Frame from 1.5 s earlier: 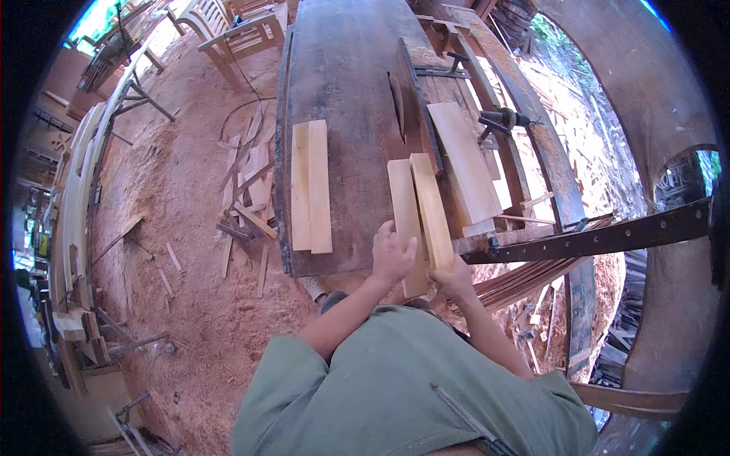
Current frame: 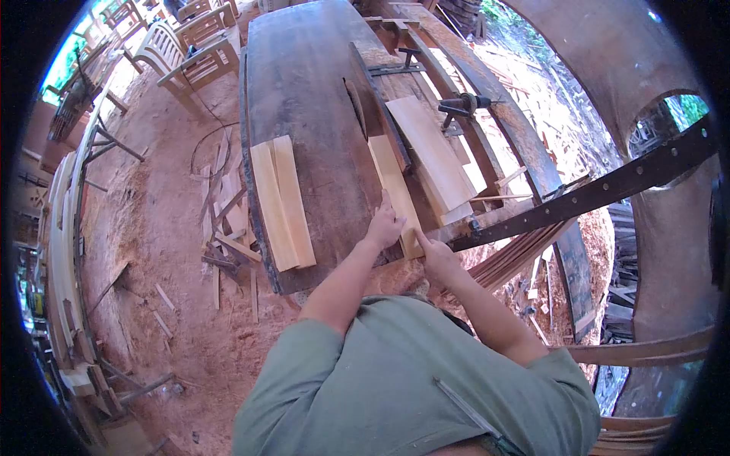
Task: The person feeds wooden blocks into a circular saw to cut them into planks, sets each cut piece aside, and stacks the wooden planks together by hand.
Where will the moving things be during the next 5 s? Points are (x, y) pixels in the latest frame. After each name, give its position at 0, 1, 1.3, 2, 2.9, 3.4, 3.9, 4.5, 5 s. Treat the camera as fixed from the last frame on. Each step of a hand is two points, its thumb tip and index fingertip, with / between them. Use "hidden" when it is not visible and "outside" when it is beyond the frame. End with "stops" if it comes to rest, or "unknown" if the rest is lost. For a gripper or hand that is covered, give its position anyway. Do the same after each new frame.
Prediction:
pale wooden plank: (395, 194) (383, 159) (380, 148) (372, 126) (406, 217) (383, 206) (393, 193) (389, 180) (383, 161)
left hand: (404, 219)/(397, 209) (390, 178)/(383, 179) (396, 204)/(390, 197) (385, 175)/(383, 176) (400, 238)/(399, 233) (379, 192)/(378, 197) (401, 217)/(395, 218) (398, 203)/(393, 205) (391, 183)/(387, 186)
right hand: (426, 256)/(419, 226) (414, 211)/(407, 185) (412, 201)/(404, 177) (399, 178)/(394, 152) (432, 285)/(427, 255) (400, 271)/(415, 242) (424, 256)/(417, 221) (422, 237)/(416, 206) (415, 216)/(409, 183)

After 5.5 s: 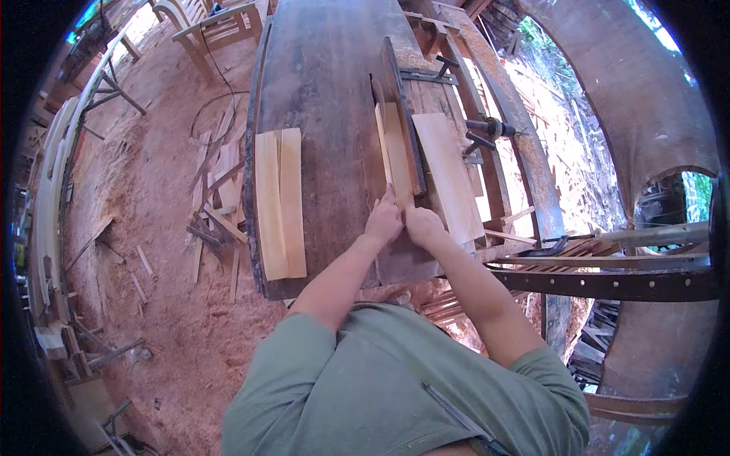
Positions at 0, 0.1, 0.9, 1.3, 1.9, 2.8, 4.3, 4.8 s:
pale wooden plank: (395, 157) (394, 155) (402, 201) (403, 219) (297, 191) (293, 200) stops
thin wooden offcut strip: hidden hidden (390, 194) (361, 206) (293, 217) (208, 233) stops
pale wooden block: (447, 177) (447, 177) (447, 177) (447, 177) (447, 177) (444, 170) (382, 234) (392, 225)
left hand: (399, 211)/(395, 209) (397, 209)/(396, 208) (410, 259)/(399, 258) (357, 296)/(357, 296) (275, 210)/(271, 204) (304, 234)/(272, 218) (378, 237)/(375, 250) (386, 246)/(382, 239)
right hand: (413, 216)/(414, 204) (412, 214)/(412, 193) (409, 283)/(417, 251) (403, 282)/(428, 262) (295, 251)/(316, 227) (447, 235)/(476, 203) (427, 275)/(400, 275) (416, 295)/(424, 261)

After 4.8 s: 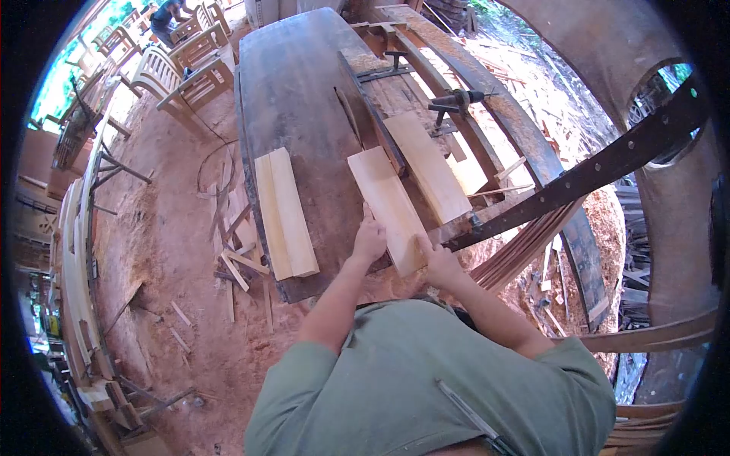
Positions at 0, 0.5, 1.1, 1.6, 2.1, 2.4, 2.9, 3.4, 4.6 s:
pale wooden block: (389, 209) (385, 199) (376, 180) (369, 160) (363, 145) (360, 140) (366, 145) (389, 213) (382, 206)
left hand: (384, 226)/(381, 222) (380, 214)/(373, 206) (370, 192)/(358, 177) (365, 177)/(365, 179) (376, 193)/(372, 190) (373, 186)/(369, 186) (373, 189)/(372, 190) (396, 271)/(385, 260) (387, 231)/(379, 223)
right hand: (427, 265)/(423, 230) (426, 251)/(417, 221) (418, 225)/(407, 197) (406, 198)/(398, 174) (401, 186)/(391, 161) (399, 191)/(390, 166) (400, 198)/(392, 171) (424, 248)/(437, 234) (423, 260)/(416, 230)

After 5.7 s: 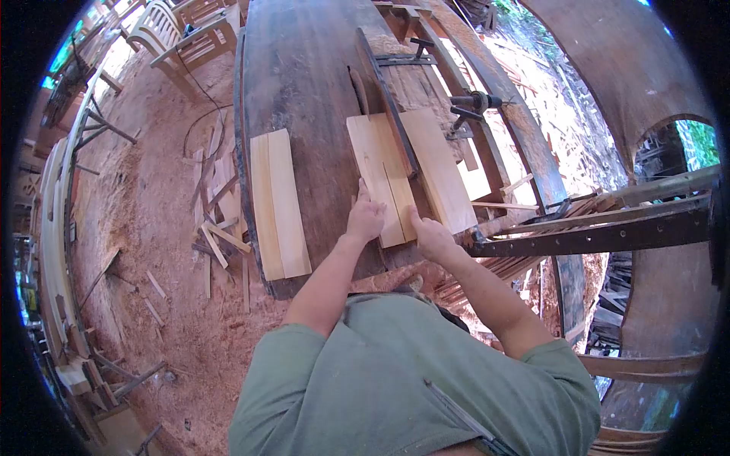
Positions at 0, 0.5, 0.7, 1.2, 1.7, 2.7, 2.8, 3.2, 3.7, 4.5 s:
pale wooden block: (382, 178) (377, 161) (375, 154) (372, 142) (381, 172) (383, 213) (381, 212) (404, 219) (399, 205) (393, 179)
yellowish wooden plank: hidden hidden hidden hidden hidden (305, 203) (266, 199) (260, 208) stops
left hand: (383, 207)/(377, 199) (377, 185)/(373, 177) (374, 180)/(374, 183) (371, 163)/(367, 164) (384, 204)/(386, 205) (329, 229)/(310, 222) (282, 223)/(268, 213) (274, 221)/(259, 214) (387, 225)/(374, 205) (402, 205)/(393, 195)
right hand: (423, 236)/(416, 205) (418, 209)/(410, 187) (413, 205)/(406, 187) (405, 185)/(399, 170) (415, 228)/(411, 209) (384, 274)/(403, 243) (394, 275)/(413, 246) (416, 271)/(409, 264) (424, 275)/(423, 243) (424, 244)/(419, 212)

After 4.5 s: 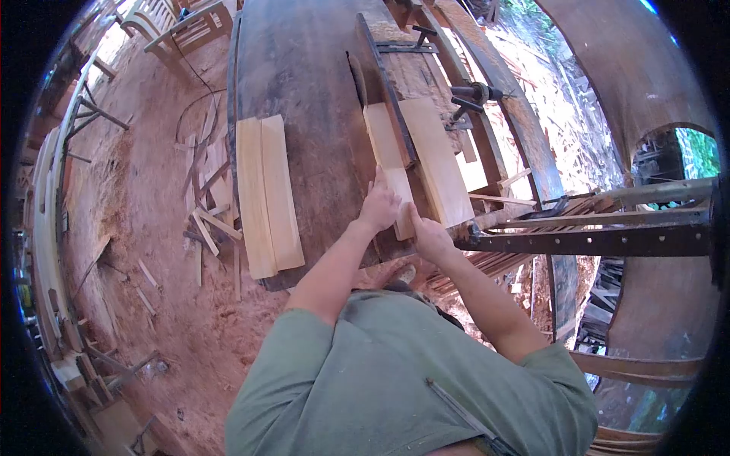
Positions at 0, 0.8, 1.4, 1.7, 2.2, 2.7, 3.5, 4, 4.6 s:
pale wooden block: (390, 169) (381, 137) (377, 119) (383, 140) (405, 217) (419, 177) (395, 189) (390, 176) (385, 150)
left hand: (398, 195)/(389, 185) (396, 199)/(388, 196) (389, 174)/(384, 173) (393, 199)/(386, 179) (398, 253)/(398, 247) (411, 207)/(409, 196) (402, 219)/(398, 212) (399, 204)/(393, 204) (390, 174)/(387, 179)
right hand: (419, 236)/(415, 203) (409, 194)/(405, 170) (407, 174)/(401, 152) (407, 201)/(404, 178) (415, 287)/(439, 251) (394, 283)/(425, 240) (421, 255)/(419, 223) (418, 241)/(416, 207) (413, 207)/(410, 179)

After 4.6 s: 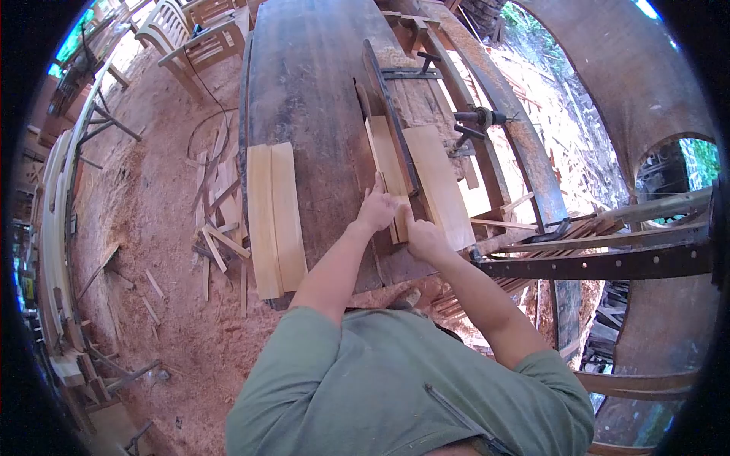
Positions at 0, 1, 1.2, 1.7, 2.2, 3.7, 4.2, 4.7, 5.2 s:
pale wooden block: (389, 178) (384, 147) (383, 144) (402, 217) (367, 228) (285, 216) stops
thin wooden offcut strip: hidden hidden hidden (390, 213) (235, 186) (215, 234) stops
wide pale wooden block: (439, 186) (439, 186) (439, 186) (439, 186) (439, 186) (375, 230) (386, 215) (386, 207) (384, 190)
left hand: (394, 201)/(391, 206) (389, 199)/(391, 204) (389, 193)/(390, 198) (405, 280)/(394, 277) (238, 292)/(238, 286) (385, 252)/(384, 249) (382, 233)/(374, 229) (379, 228)/(375, 217) (373, 202)/(370, 201)
right hand: (416, 234)/(413, 206) (404, 205)/(398, 179) (406, 204)/(397, 176) (413, 300)/(417, 273) (374, 305)/(381, 283) (419, 287)/(420, 260) (417, 284)/(430, 251) (422, 277)/(419, 241) (416, 247)/(412, 214)

